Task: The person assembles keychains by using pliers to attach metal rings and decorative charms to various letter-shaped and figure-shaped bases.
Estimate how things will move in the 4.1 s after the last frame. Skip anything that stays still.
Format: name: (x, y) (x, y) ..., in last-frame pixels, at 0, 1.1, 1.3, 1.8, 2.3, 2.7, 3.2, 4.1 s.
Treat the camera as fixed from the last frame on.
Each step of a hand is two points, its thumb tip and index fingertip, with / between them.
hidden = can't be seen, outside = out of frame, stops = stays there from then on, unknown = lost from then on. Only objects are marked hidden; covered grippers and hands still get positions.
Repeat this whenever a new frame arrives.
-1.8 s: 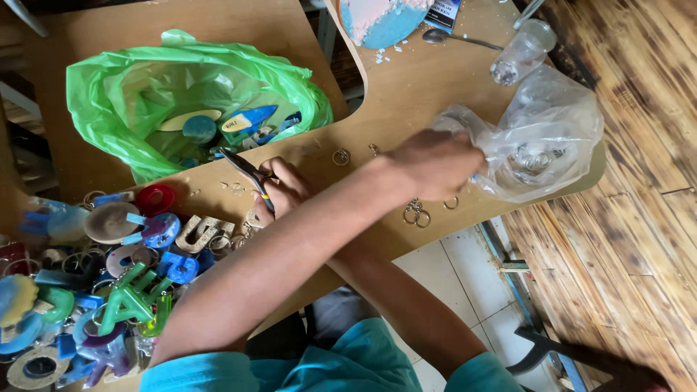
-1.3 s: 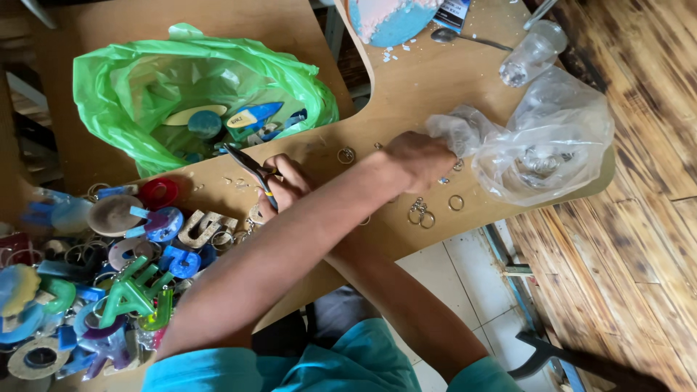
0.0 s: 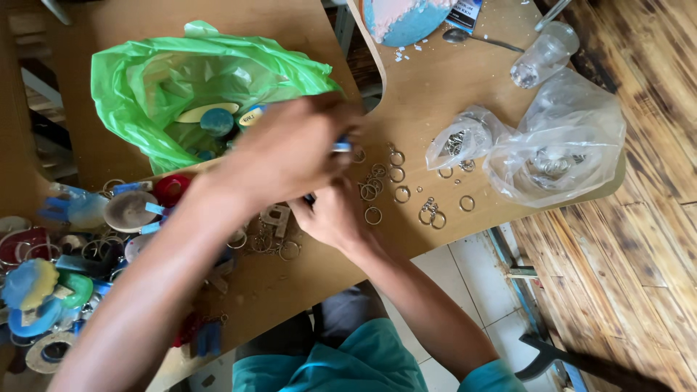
pliers with blue and yellow handles: (309, 199) (184, 194) (185, 196) (173, 206) (142, 212) (124, 215) (115, 222) (263, 210)
blue and white letter keychain: (342, 146) (202, 166) (209, 166) (210, 167) (212, 166) (210, 166) (212, 170) hidden
left hand: (345, 160)/(353, 133) (265, 180)/(253, 162) (270, 178)/(259, 162) (269, 176)/(259, 166) (268, 173)/(259, 167) (263, 173)/(254, 167) (267, 175)/(257, 166) (294, 162)/(290, 172)
right hand: (293, 188)/(301, 196) (468, 120)/(480, 119) (485, 116)/(497, 101) (361, 182)/(353, 170) (375, 183)/(367, 188) (401, 173)/(390, 181) (371, 186)/(367, 191) (375, 185)/(376, 201)

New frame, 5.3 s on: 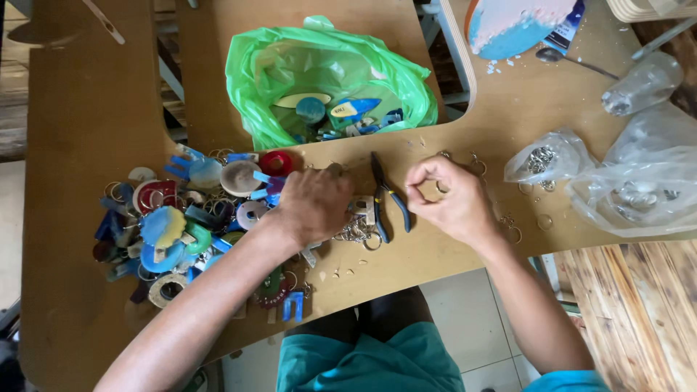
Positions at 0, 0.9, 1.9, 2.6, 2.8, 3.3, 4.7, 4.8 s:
left hand: (346, 212)/(340, 194) (352, 215)/(346, 218) (367, 175)/(366, 175) (370, 168)/(367, 152) (372, 170)/(366, 152) (372, 171)/(369, 155) (371, 183)/(370, 173) (373, 184)/(370, 173)
right hand: (409, 192)/(417, 180) (368, 173)/(377, 165) (379, 172)/(397, 162) (377, 168)/(392, 168) (377, 169)/(394, 168) (377, 170)/(399, 179) (376, 179)/(381, 194) (375, 178)/(380, 193)

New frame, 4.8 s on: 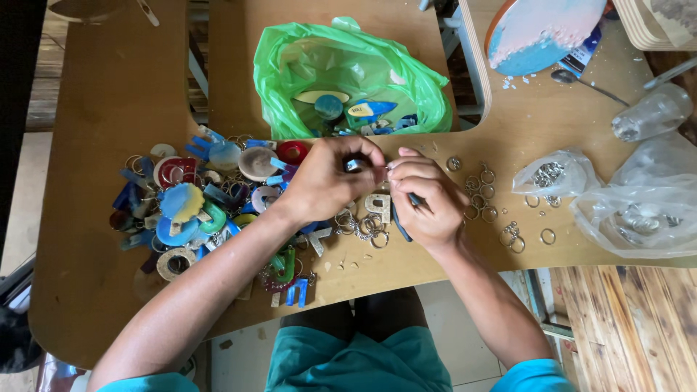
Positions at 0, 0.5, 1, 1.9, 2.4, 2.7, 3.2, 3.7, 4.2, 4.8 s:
blue and white letter keychain: (354, 164) (357, 171) (374, 168) (385, 169) (387, 172) (386, 172) (392, 172) (388, 186) stops
small metal jump ring: (387, 169) (387, 169) (386, 178) (388, 178) (389, 178) (389, 177) (405, 164) (391, 168) (388, 171) (381, 165)
left hand: (387, 180)/(384, 169) (382, 178)/(381, 168) (374, 175)/(380, 154) (375, 163)/(377, 160) (378, 164)/(376, 159) (378, 165)/(376, 162) (389, 178)/(390, 152) (387, 173)/(390, 164) (382, 177)/(381, 169) (380, 167)/(378, 163)
right hand: (390, 173)/(394, 187) (390, 173)/(389, 167) (391, 179)/(388, 175) (395, 183)/(395, 180) (396, 182)/(396, 179) (396, 182)/(396, 178) (412, 166)/(411, 163) (397, 169)/(398, 168) (397, 172)/(391, 162) (395, 218)/(410, 178)

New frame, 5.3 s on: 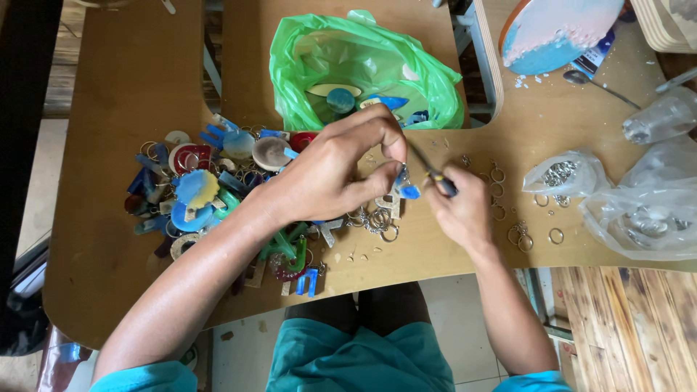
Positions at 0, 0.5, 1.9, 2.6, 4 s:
pliers with blue and yellow handles: (433, 174) (443, 156) (412, 174) (418, 184) (417, 168)
right hand: (426, 181)/(438, 194) (435, 177)/(408, 194) (407, 179)/(405, 174) (414, 192)/(408, 198) (428, 177)/(411, 135)

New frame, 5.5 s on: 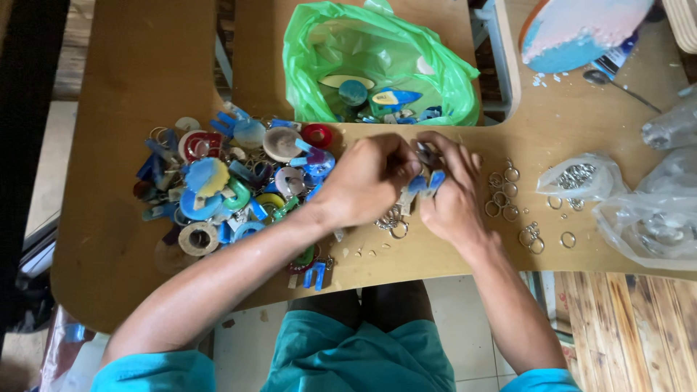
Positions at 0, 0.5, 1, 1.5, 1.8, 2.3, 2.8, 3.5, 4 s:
pliers with blue and yellow handles: (428, 156) (448, 162) (501, 152) (544, 156) (542, 155) (517, 163) (510, 162) (429, 179) (441, 189)
blue and white letter keychain: (423, 185) (257, 177) (258, 186) (259, 194) stops
glittery letter R charm with blue back: (399, 200) (399, 200) (399, 200) (405, 203) (416, 191) (448, 215) (451, 227) (419, 190) (410, 203)
left hand: (411, 168)/(414, 170) (259, 153)/(244, 169) (276, 156)/(258, 170) (399, 201)/(395, 186) (404, 196)/(412, 185) (433, 212)/(455, 214) (429, 218)/(457, 217) (411, 201)/(424, 188) (399, 216)/(414, 201)
right hand: (433, 175)/(417, 140) (443, 183)/(429, 141) (464, 163)/(467, 128) (506, 153)/(506, 132) (495, 152)/(496, 133) (469, 159)/(468, 142) (464, 160)/(459, 147) (422, 192)/(439, 199) (580, 205)/(585, 195)

